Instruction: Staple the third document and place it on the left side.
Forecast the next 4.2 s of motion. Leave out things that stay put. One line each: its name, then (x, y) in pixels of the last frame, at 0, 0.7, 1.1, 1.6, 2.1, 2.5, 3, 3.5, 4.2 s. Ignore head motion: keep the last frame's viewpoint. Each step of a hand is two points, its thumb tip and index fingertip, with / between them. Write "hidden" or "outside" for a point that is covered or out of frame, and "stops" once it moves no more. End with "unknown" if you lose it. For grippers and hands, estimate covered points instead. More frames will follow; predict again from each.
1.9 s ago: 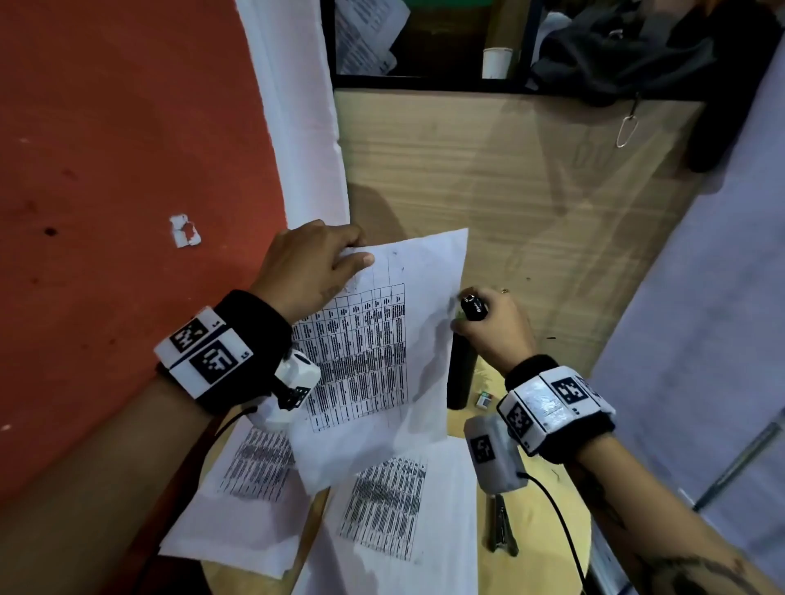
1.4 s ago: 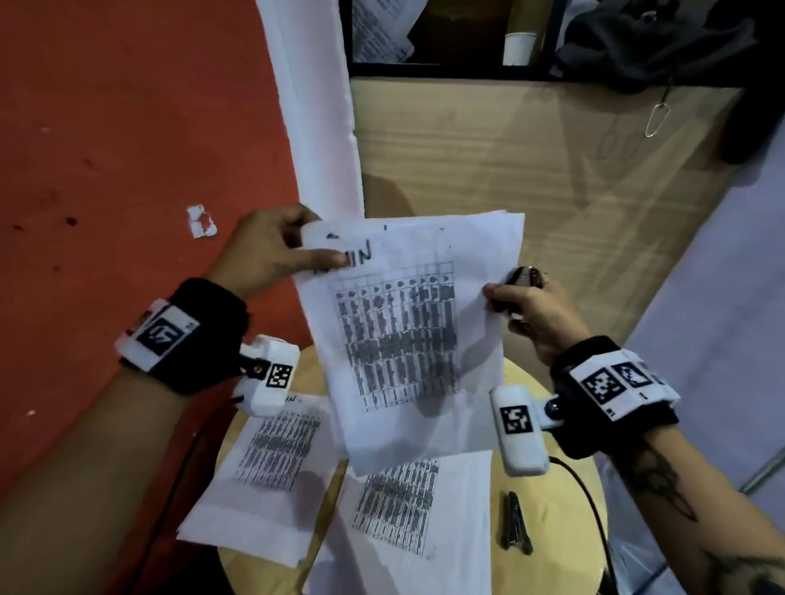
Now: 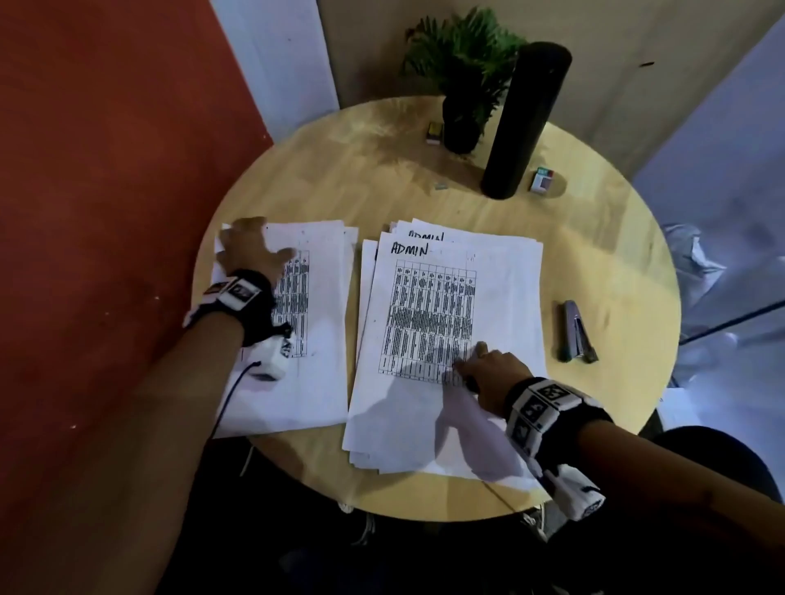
printed ADMIN document: (298, 326) outside stops
printed ADMIN document: (442, 350) (442, 350) (441, 346) (429, 294) (467, 241) (536, 225) (582, 250) (721, 224) (672, 293)
small black staple remover: (470, 382) (469, 386) (469, 386) (531, 320) (631, 191) (752, 155) outside outside hidden
left hand: (293, 254)/(262, 227) (398, 295)/(376, 286) (405, 323)/(371, 309) (377, 290)/(366, 290) (424, 249)/(383, 238) (408, 75)/(339, 147) outside unknown
right hand: (476, 383)/(460, 367) (478, 388)/(458, 365) (479, 385)/(458, 364) (540, 323)/(535, 335) (583, 177)/(607, 182) (679, 139)/(710, 147) (755, 108)/outside outside unknown

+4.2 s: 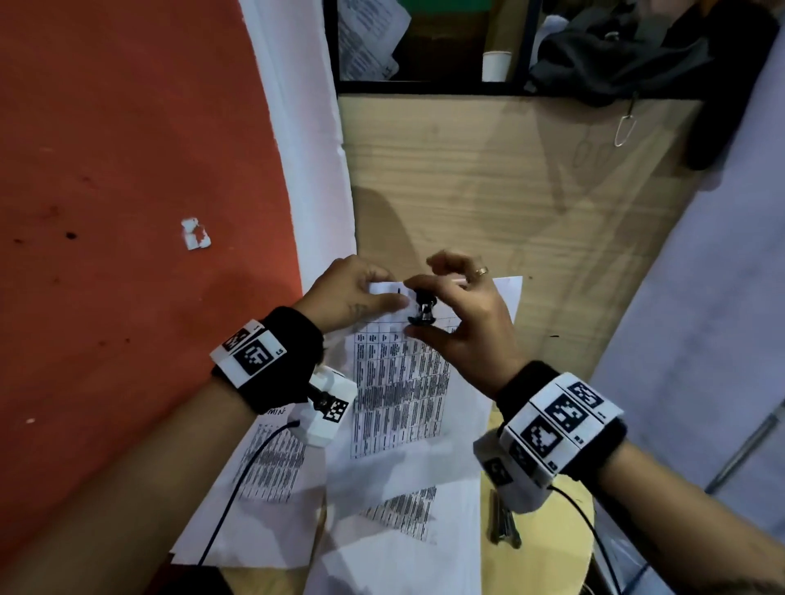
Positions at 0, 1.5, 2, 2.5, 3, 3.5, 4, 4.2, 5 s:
printed ADMIN document: (411, 395) (412, 404) (399, 408) (401, 395) (399, 384) (393, 402) (400, 395) (394, 387) (381, 386)
small black staple remover: (423, 307) (433, 295) (428, 296) (496, 274) (441, 292) (419, 307) (434, 298) (447, 301) (420, 292)
left hand: (416, 300)/(396, 305) (415, 298)/(415, 296) (410, 299)/(413, 298) (410, 300)/(400, 303) (408, 289)/(400, 302) (413, 291)/(394, 304) (403, 286)/(388, 302) (390, 282)/(385, 299) (395, 290)/(386, 305)
right hand: (406, 327)/(410, 282) (416, 308)/(420, 275) (408, 306)/(415, 282) (452, 278)/(465, 275) (408, 296)/(416, 296) (399, 302)/(408, 302) (412, 296)/(416, 301) (429, 300)/(435, 305) (383, 296)/(388, 314)

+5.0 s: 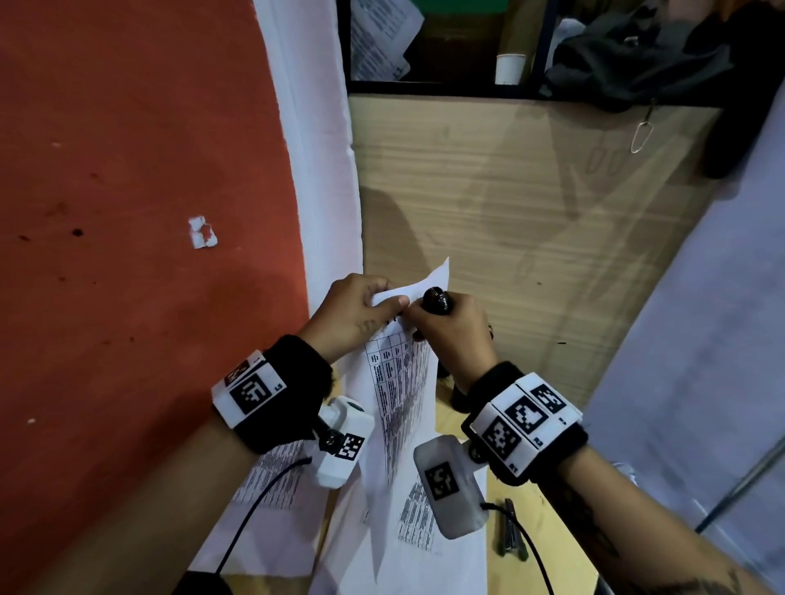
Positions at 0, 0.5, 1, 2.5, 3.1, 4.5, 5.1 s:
printed ADMIN document: (399, 399) (405, 404) (401, 392) (405, 390) (401, 398) (396, 420) (388, 413)
small black staple remover: (437, 301) (437, 305) (444, 305) (455, 297) (467, 275) (409, 293) (412, 290)
left hand: (410, 297)/(401, 313) (410, 308)/(405, 317) (411, 314)/(397, 315) (385, 317)/(374, 302) (385, 290)/(391, 287) (407, 278)/(402, 285) (382, 276)/(383, 297)
right hand: (399, 304)/(403, 322) (395, 307)/(405, 332) (412, 315)/(421, 321) (432, 297)/(431, 298) (424, 292)/(452, 267) (392, 314)/(398, 273) (391, 303)/(400, 274)

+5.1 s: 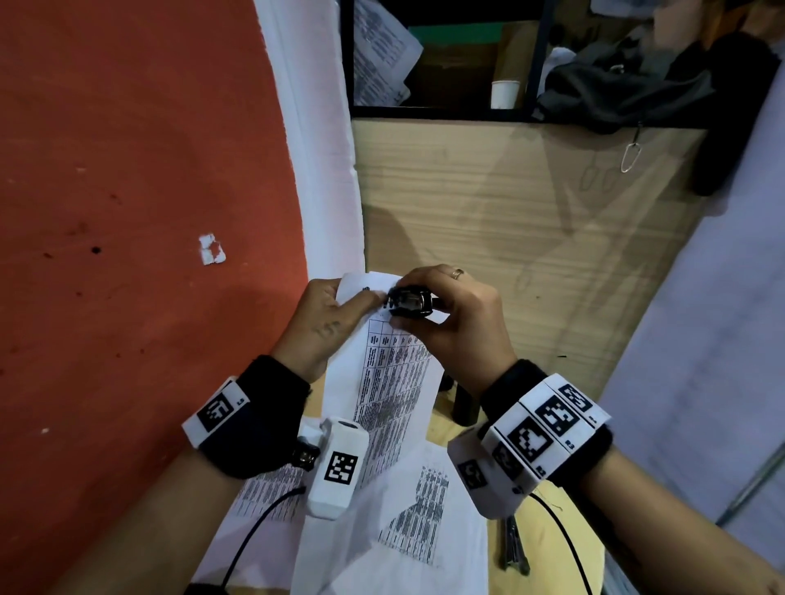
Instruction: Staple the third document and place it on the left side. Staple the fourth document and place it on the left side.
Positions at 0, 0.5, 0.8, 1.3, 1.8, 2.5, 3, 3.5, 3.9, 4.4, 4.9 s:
printed ADMIN document: (386, 415) (394, 420) (406, 425) (406, 424) (385, 412) (272, 477) (275, 494) stops
printed ADMIN document: (415, 542) (415, 542) (415, 542) (415, 542) (415, 542) (415, 542) (415, 542) (415, 542) (415, 542) (427, 468) (437, 423)
small black staple remover: (410, 302) (423, 300) (430, 294) (438, 284) (464, 320) (477, 450) (453, 505) (449, 516) (450, 522) (448, 515) (484, 447)
left hand: (382, 290)/(382, 309) (397, 296)/(396, 305) (399, 306)/(406, 302) (426, 294)/(424, 291) (393, 291)/(385, 290) (283, 381)/(284, 379) (297, 408)/(270, 388) (392, 465)/(378, 452) (383, 453)/(374, 458) (397, 492)/(379, 482) (392, 452)/(390, 444)
right hand: (390, 314)/(398, 287) (396, 322)/(404, 284) (396, 316)/(413, 287) (399, 300)/(425, 290) (431, 332)/(451, 327) (456, 463)/(469, 455) (437, 518)/(451, 505) (436, 530)/(449, 516) (437, 537)/(450, 520) (434, 526)/(449, 510) (472, 449)/(477, 439)

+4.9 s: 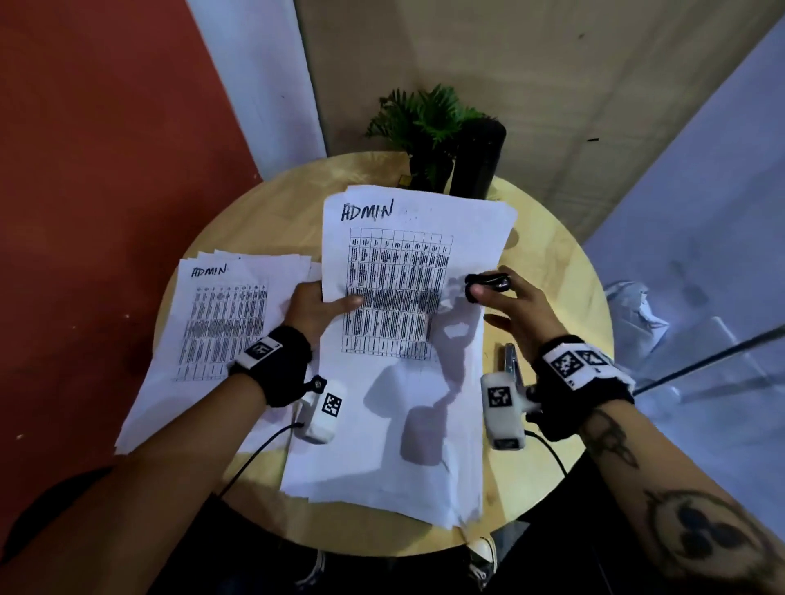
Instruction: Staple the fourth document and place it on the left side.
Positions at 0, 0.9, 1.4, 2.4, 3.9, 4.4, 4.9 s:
printed ADMIN document: (407, 321) (419, 271) (439, 281) (341, 379) hidden hidden (307, 438)
small black staple remover: (487, 285) (583, 168) (742, 90) outside hidden hidden hidden
left hand: (360, 300)/(357, 289) (306, 147)/(299, 113) outside outside unknown
right hand: (469, 289)/(476, 273) (604, 214)/(534, 151) outside/(632, 98) (370, 8)/outside unknown

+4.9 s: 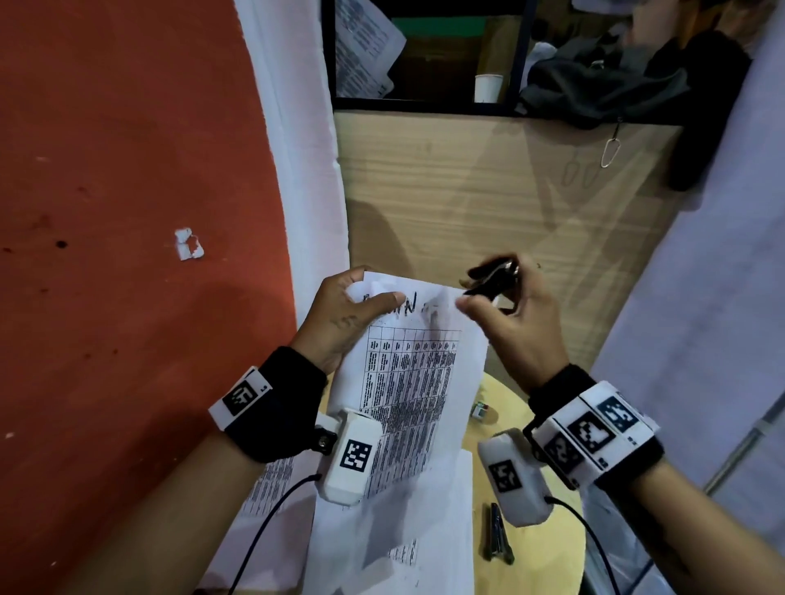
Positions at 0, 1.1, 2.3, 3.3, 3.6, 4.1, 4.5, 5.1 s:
printed ADMIN document: (405, 415) (416, 411) (404, 408) (404, 384) (410, 398) (420, 405) (408, 418) (415, 433)
small black staple remover: (494, 280) (449, 294) (450, 373) (452, 297) (461, 292) (462, 314) (430, 314) (430, 311)
left hand: (403, 296)/(393, 292) (430, 302)/(403, 298) (403, 305)/(383, 290) (421, 313)/(405, 274) (422, 303)/(394, 307) (407, 298)/(393, 309) (415, 311)/(395, 316) (426, 311)/(406, 312)
right hand: (461, 296)/(475, 273) (422, 309)/(427, 332) (441, 381)/(441, 372) (433, 300)/(431, 296) (444, 297)/(436, 292) (431, 330)/(448, 296) (402, 339)/(416, 291) (404, 331)/(417, 294)

